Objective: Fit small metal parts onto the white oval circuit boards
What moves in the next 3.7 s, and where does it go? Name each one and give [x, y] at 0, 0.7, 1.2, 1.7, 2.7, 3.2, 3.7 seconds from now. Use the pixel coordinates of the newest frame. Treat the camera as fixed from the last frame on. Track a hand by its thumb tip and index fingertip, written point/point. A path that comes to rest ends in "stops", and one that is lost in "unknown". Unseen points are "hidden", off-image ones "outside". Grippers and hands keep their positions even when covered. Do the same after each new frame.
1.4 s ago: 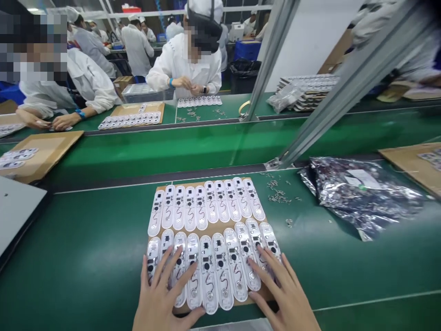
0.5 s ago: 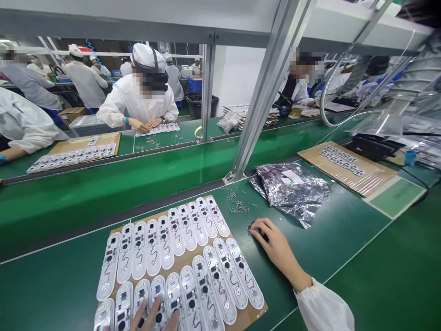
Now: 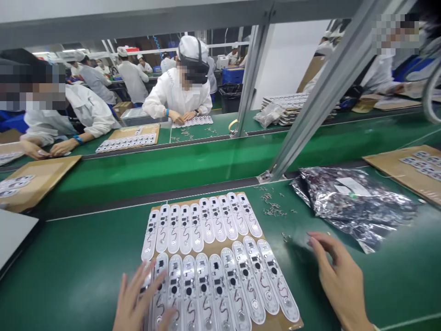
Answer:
cardboard sheet of white oval circuit boards: [208, 250] [205, 249] [201, 244] stops
white oval circuit board: [277, 279] [269, 268] [264, 269] [264, 266] stops
small metal part: [308, 237] hidden hidden [247, 310] [271, 269] [265, 262] [261, 256]
left hand: [159, 288]/[156, 259] [155, 257]/[144, 236] [149, 246]/[139, 228] [247, 313]/[255, 320] [265, 310]/[277, 303] [271, 323]/[281, 305] [278, 330]/[281, 302]
right hand: [309, 241]/[306, 239] [265, 242]/[262, 246] [266, 234]/[263, 236] [250, 321]/[241, 320] [276, 272]/[270, 274] [271, 267]/[266, 269] [289, 280]/[264, 272]

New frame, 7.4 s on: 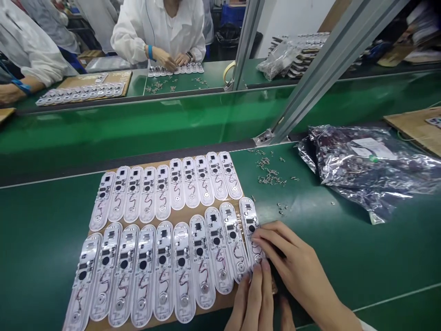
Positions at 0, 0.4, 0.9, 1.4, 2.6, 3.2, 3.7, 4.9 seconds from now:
white oval circuit board: [252, 232] [251, 232] [252, 236] [252, 241] stops
small metal part: hidden hidden [288, 212] [294, 202] [241, 257] [252, 254] [233, 243] [231, 243]
right hand: [259, 238]/[252, 241] [260, 237]/[249, 243] [293, 210]/[291, 210] [295, 204]/[290, 208] [249, 266]/[242, 253] [261, 249]/[252, 254] [238, 245]/[235, 246] [236, 242]/[234, 249]

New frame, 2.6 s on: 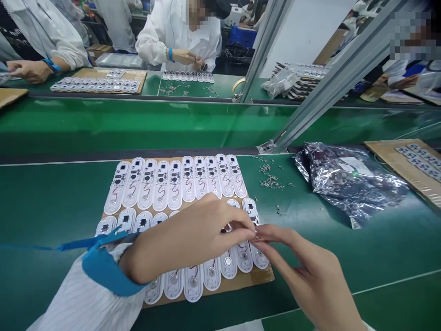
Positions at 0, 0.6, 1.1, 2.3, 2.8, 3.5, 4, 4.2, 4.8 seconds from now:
small metal part: [254, 236] [260, 237] [240, 232] [237, 233] hidden hidden hidden hidden hidden
small metal part: hidden hidden hidden hidden hidden [279, 209] [272, 206] [264, 206] [252, 219]
left hand: [253, 229]/[254, 243] [256, 234]/[260, 231] [247, 256]/[247, 212] [241, 250]/[253, 199] [241, 253]/[248, 201] [238, 247]/[248, 208] [239, 237]/[247, 209] [241, 230]/[247, 210] [249, 218]/[255, 225]
right hand: [259, 245]/[253, 235] [267, 235]/[260, 238] [244, 233]/[240, 236] [242, 231]/[239, 239] [264, 217]/[262, 216] [281, 206]/[281, 208] [276, 203]/[275, 202] [266, 207]/[266, 202] [253, 217]/[254, 213]

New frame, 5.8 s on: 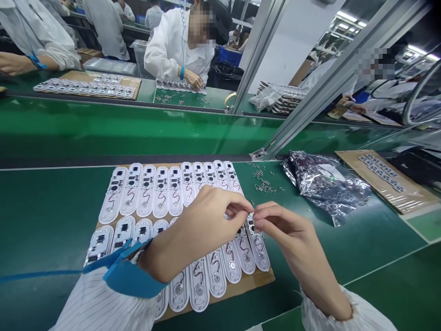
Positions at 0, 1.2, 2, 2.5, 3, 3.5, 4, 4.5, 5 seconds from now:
small metal part: [253, 216] [264, 239] [231, 242] hidden hidden hidden hidden hidden hidden
small metal part: hidden hidden hidden hidden hidden [216, 209] [212, 206] [212, 228] [212, 246]
left hand: [244, 212]/[258, 217] [258, 232]/[262, 240] [208, 230]/[215, 237] [212, 234]/[217, 240] unknown
right hand: [256, 218]/[255, 218] [268, 238]/[265, 244] [233, 242]/[228, 247] [232, 239]/[228, 250] [234, 234]/[231, 237] [216, 208]/[217, 204] [216, 210]/[214, 208] [216, 227]/[212, 231] [218, 248]/[215, 257]

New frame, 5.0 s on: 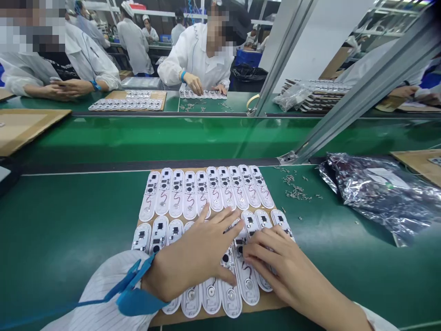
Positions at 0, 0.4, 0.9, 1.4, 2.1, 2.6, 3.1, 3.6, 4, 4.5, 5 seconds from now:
small metal part: hidden hidden hidden hidden hidden [287, 197] [261, 238] [251, 259] [257, 264] [226, 259] [225, 255]
left hand: [239, 290]/[249, 224] [238, 287]/[245, 224] [239, 287]/[245, 222] [238, 289]/[244, 222] [229, 279]/[245, 221] [230, 280]/[247, 222] [250, 250]/[255, 246] [250, 251]/[249, 263] [256, 265]/[256, 268] [223, 289]/[229, 219] [228, 283]/[228, 218]
right hand: [250, 253]/[247, 263] [249, 257]/[248, 269] [248, 260]/[247, 271] [250, 257]/[241, 263] [300, 210]/[299, 213] [289, 197]/[288, 202] [269, 238]/[266, 232] [256, 259]/[251, 261] [265, 261]/[257, 266] [234, 259]/[229, 266] [237, 261]/[225, 267]

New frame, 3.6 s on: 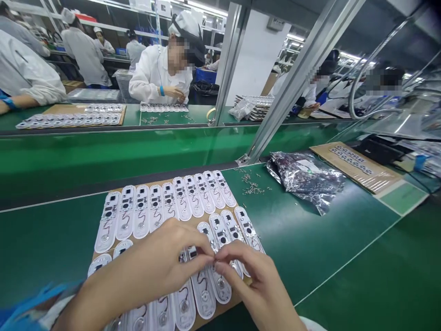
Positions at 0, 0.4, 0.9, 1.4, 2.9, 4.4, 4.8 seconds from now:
small metal part: [214, 261] [218, 264] [197, 269] [197, 265] hidden hidden hidden
small metal part: hidden hidden hidden hidden [231, 238] [199, 233] [198, 246]
left hand: [212, 254]/[214, 266] [215, 266]/[218, 268] [199, 303]/[199, 228] [204, 295]/[199, 227] [213, 242]/[223, 228] [199, 242]/[202, 225] [196, 260]/[201, 239]
right hand: [218, 260]/[215, 263] [224, 260]/[217, 266] [203, 266]/[201, 275] [209, 268]/[199, 278] [236, 238]/[232, 227] [199, 230]/[200, 229] [196, 243]/[196, 243]

